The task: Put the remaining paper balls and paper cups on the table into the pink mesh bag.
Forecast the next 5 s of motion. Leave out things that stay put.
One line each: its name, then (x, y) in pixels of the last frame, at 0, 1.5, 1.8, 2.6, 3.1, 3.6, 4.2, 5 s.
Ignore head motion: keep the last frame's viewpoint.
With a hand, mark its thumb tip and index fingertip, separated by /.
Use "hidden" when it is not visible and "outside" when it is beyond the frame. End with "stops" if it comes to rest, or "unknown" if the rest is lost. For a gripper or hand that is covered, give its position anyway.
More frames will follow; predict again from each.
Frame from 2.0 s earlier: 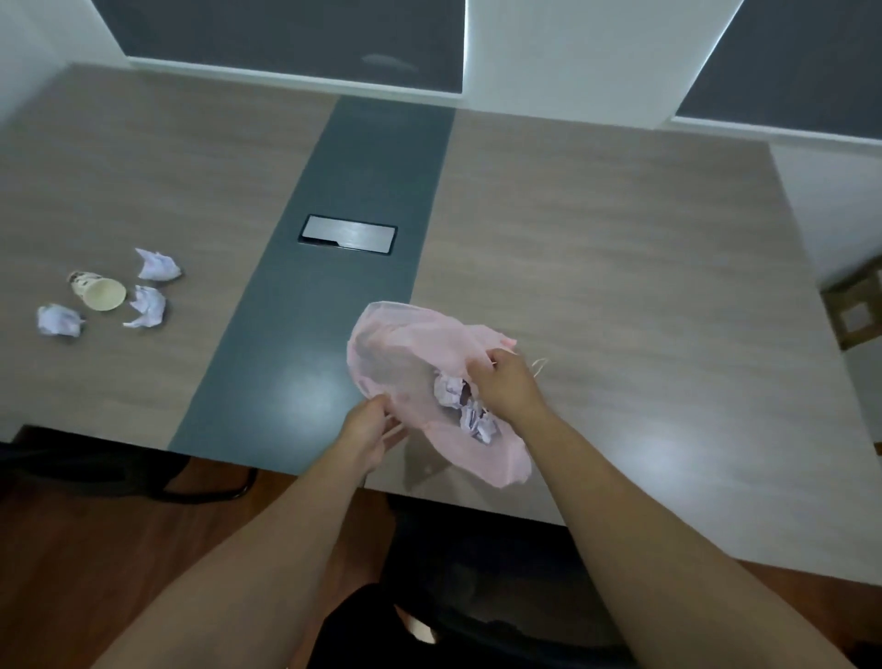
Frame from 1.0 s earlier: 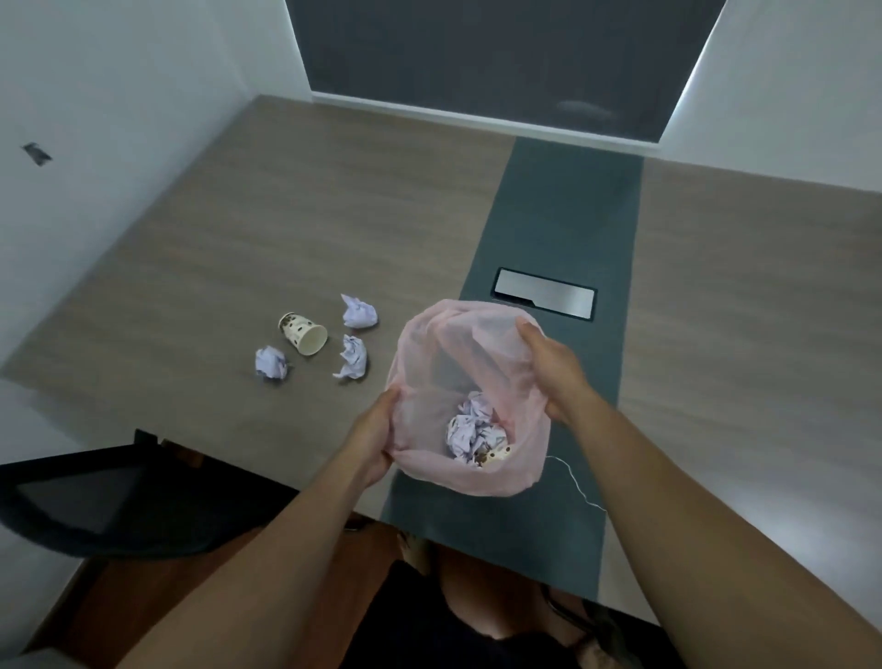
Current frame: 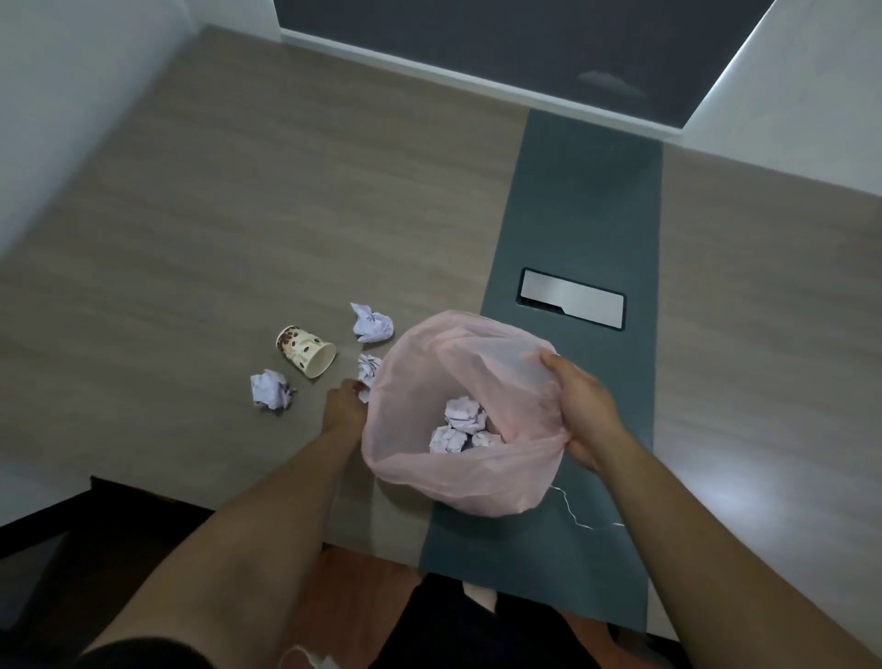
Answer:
pink mesh bag: (466, 414) (415, 403) (411, 404) (402, 404) (438, 419) (452, 403) (435, 406) (432, 401)
crumpled white paper ball: (368, 372) (421, 392) (388, 420) hidden hidden hidden hidden hidden
crumpled white paper ball: (270, 390) (270, 390) (270, 390) (287, 404) (411, 417) (449, 421) (423, 431) hidden
patterned paper cup: (306, 352) (306, 352) (306, 352) (306, 352) (306, 352) (306, 352) (311, 344) (335, 340)
left hand: (363, 401)/(362, 396) (424, 403)/(419, 392) (387, 389)/(389, 398) (297, 412)/(288, 398) (407, 416)/(412, 405) (455, 430)/(453, 403) (333, 353)/(328, 337) (318, 350)/(329, 336)
right hand: (542, 356)/(528, 362) (439, 314)/(423, 327) (450, 331)/(437, 343) (451, 342)/(439, 349) (481, 349)/(470, 359) (520, 358)/(507, 366) (502, 360)/(490, 366) (497, 349)/(485, 356)

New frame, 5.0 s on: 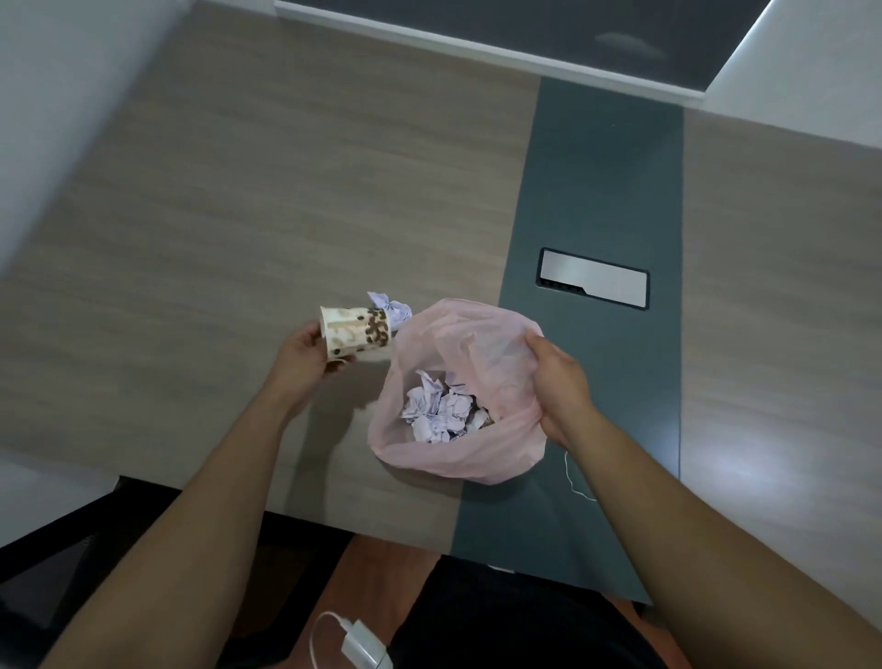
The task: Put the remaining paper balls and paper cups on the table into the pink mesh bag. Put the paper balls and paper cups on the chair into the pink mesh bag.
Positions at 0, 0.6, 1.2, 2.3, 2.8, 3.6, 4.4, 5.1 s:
pink mesh bag: (460, 392) (469, 392) (474, 388) (464, 399) (468, 448) (301, 468) (202, 400) (178, 419)
crumpled white paper ball: (393, 310) (393, 310) (400, 310) (487, 420) hidden hidden hidden hidden
patterned paper cup: (354, 331) (466, 404) (461, 411) hidden (470, 451) (295, 488) (212, 373) (222, 376)
black mesh office chair: (110, 572) (110, 572) (110, 572) (110, 572) (110, 572) (110, 572) (110, 572) (194, 608)
left hand: (340, 343)/(350, 329) (457, 397)/(453, 395) (407, 330)/(388, 287) (493, 435)/(474, 409) (399, 475)/(377, 481) (181, 468)/(217, 456) (46, 400)/(36, 364) outside/(133, 593)
right hand: (526, 337)/(513, 344) (530, 330)/(516, 336) (548, 334)/(537, 341) (526, 353)/(511, 359) (520, 386)/(496, 389) (361, 394)/(348, 399) (315, 407)/(313, 386) outside/(216, 629)

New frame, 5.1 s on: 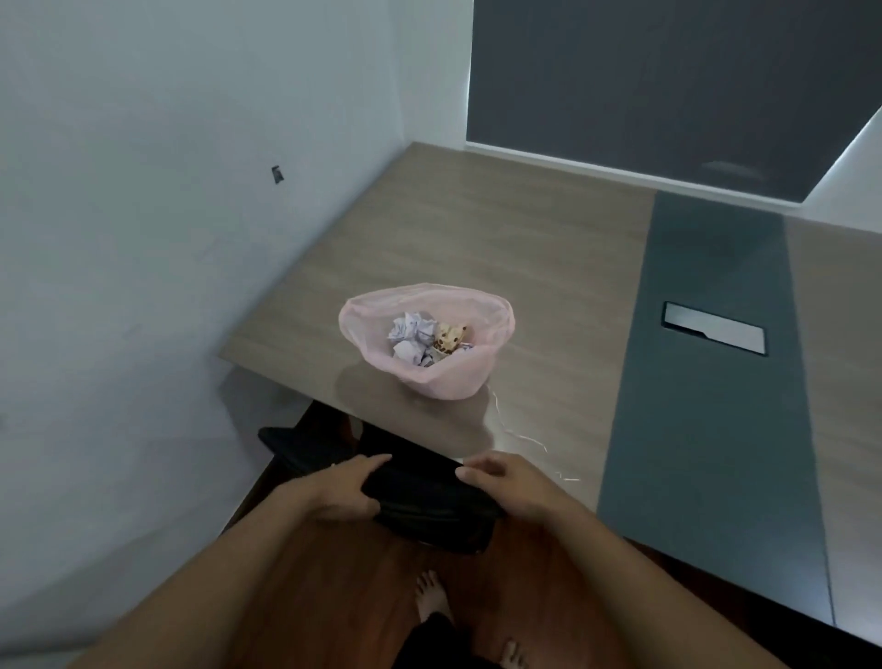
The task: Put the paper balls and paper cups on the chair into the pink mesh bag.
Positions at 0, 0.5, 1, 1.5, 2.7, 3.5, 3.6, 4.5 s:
pink mesh bag: (430, 341) (430, 341) (430, 341) (430, 341) (430, 341) (426, 338) (423, 339) (368, 489)
patterned paper cup: (449, 337) (449, 337) (449, 337) (449, 337) (449, 337) (448, 340) (447, 342) (392, 495)
black mesh office chair: (407, 494) (399, 502) (377, 553) (356, 604) (329, 655) outside stops
left hand: (378, 507)/(386, 456) (364, 504)/(388, 484) (330, 604)/(358, 574) outside outside (396, 344)/(393, 375) (395, 338)/(387, 373) (297, 505)/(309, 507)
right hand: (457, 470)/(460, 470) (467, 532)/(455, 504) (435, 648)/(416, 600) outside outside (440, 306)/(450, 281) (442, 308)/(455, 285) (398, 439)/(417, 457)

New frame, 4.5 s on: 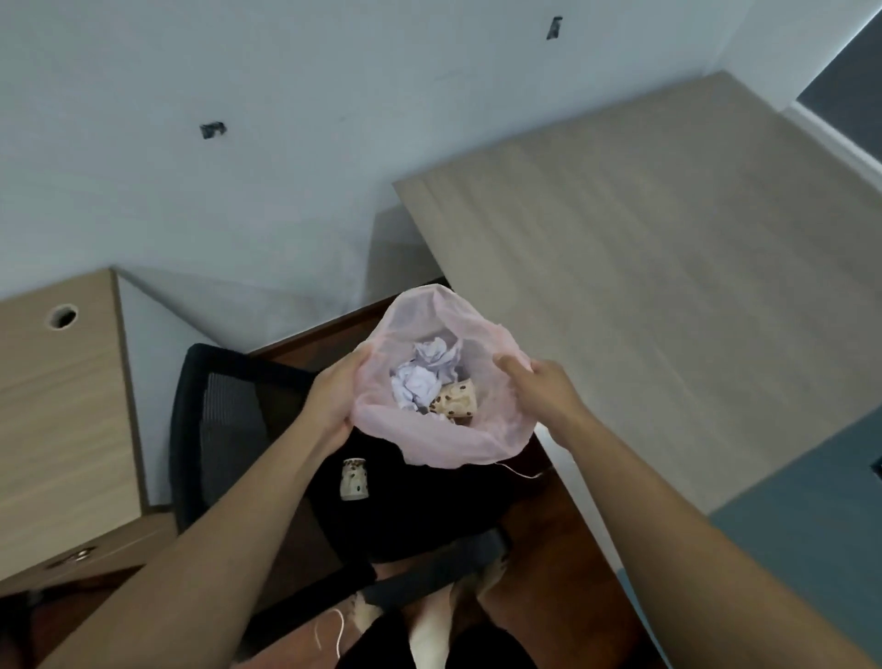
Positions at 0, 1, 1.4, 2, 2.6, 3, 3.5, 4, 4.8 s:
pink mesh bag: (441, 379) (444, 473) (441, 464) (438, 463) (438, 462) (441, 463) (441, 465) (453, 466) (450, 469)
patterned paper cup: (455, 400) (454, 484) hidden hidden hidden hidden hidden hidden hidden
patterned paper cup: (354, 479) (354, 479) (354, 479) (355, 466) (377, 398) (429, 465) (446, 462) (446, 464) hidden
crumpled white paper ball: hidden hidden hidden hidden hidden hidden hidden (426, 429) (442, 443)
left hand: (380, 347)/(387, 356) (382, 490)/(377, 506) (360, 449)/(381, 461) (368, 464)/(347, 461) (372, 395)/(368, 384) (440, 453)/(428, 444) (418, 410)/(417, 406) (429, 432)/(424, 431) (450, 447)/(442, 439)
right hand: (497, 358)/(501, 387) (516, 431)/(525, 427) (509, 422)/(518, 426) (511, 420)/(520, 424) (508, 417)/(520, 424) (507, 413)/(519, 425) (505, 422)/(519, 432) stops

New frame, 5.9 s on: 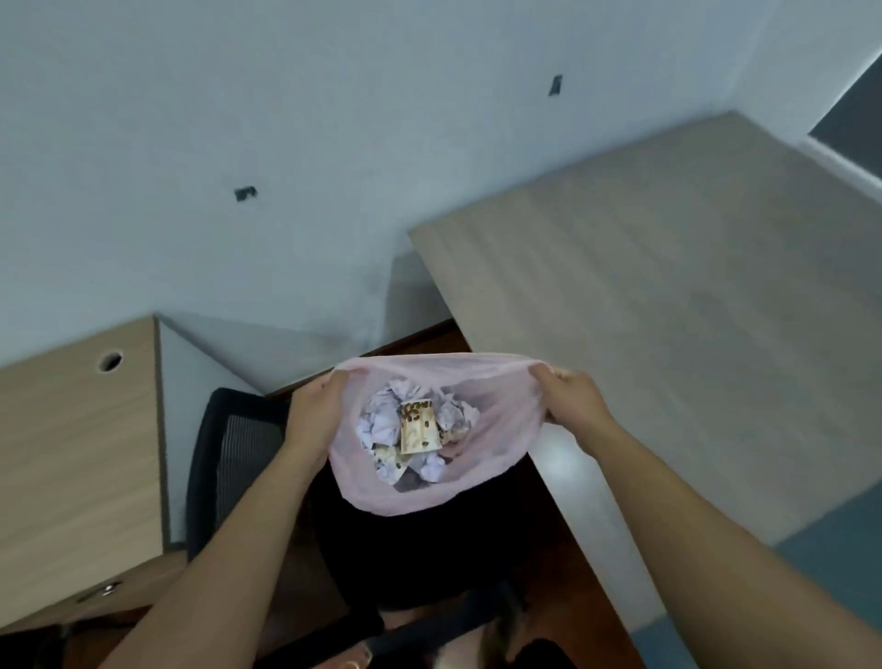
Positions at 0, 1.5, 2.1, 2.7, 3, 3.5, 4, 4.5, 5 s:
pink mesh bag: (433, 428) (620, 352) (620, 352) (620, 352) (620, 352) (620, 352) (620, 352) (620, 352) (611, 348)
black mesh office chair: (338, 538) (338, 538) (352, 501) (386, 480) (420, 466) (461, 449) (476, 431) (485, 444) (477, 448)
patterned paper cup: (419, 426) hidden hidden hidden hidden (597, 347) stops
left hand: (356, 371)/(363, 386) (292, 426)/(317, 410) (200, 496)/(244, 478) (257, 463)/(292, 446) (319, 442)/(349, 424) (406, 418)/(432, 399) (435, 387)/(461, 376) (431, 379)/(461, 371) (563, 292)/(550, 314)
right hand: (531, 369)/(532, 398) (473, 516)/(494, 515) (178, 549)/(254, 523) (233, 510)/(296, 487) (301, 479)/(354, 461) (405, 452)/(444, 434) (442, 423)/(478, 409) (482, 390)/(490, 432) (732, 349)/(721, 383)

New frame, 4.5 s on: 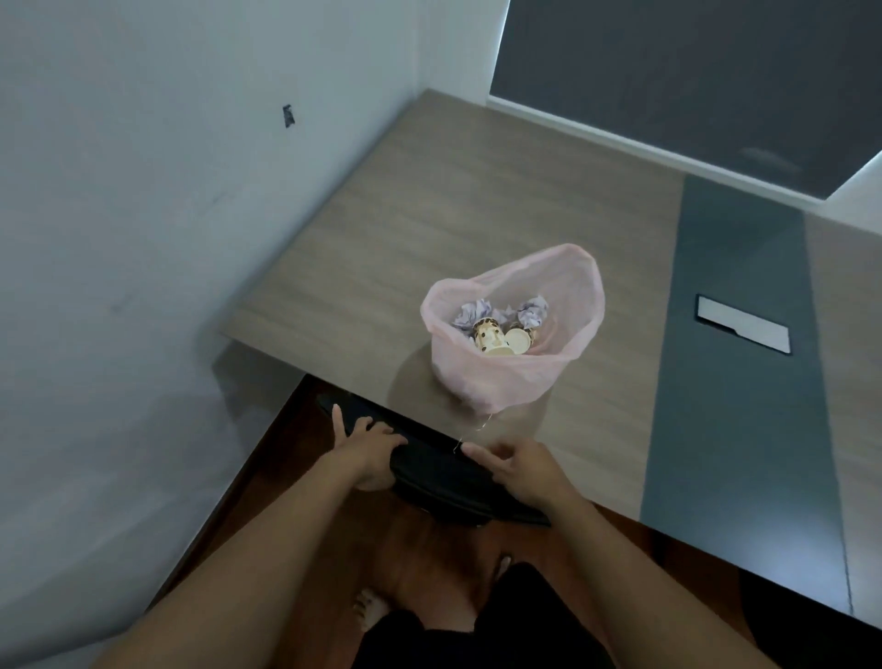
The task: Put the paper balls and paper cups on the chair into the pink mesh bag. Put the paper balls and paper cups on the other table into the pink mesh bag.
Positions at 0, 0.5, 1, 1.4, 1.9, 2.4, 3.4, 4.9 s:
pink mesh bag: (510, 331) (507, 332) (477, 333) (295, 362) outside outside outside outside
left hand: (389, 467)/(404, 437) (460, 314)/(455, 337) (382, 321)/(394, 319) (93, 460)/(135, 438) unknown
right hand: (461, 447)/(485, 474) (608, 292)/(606, 316) (552, 277)/(544, 275) (348, 243)/(343, 259) outside outside outside unknown

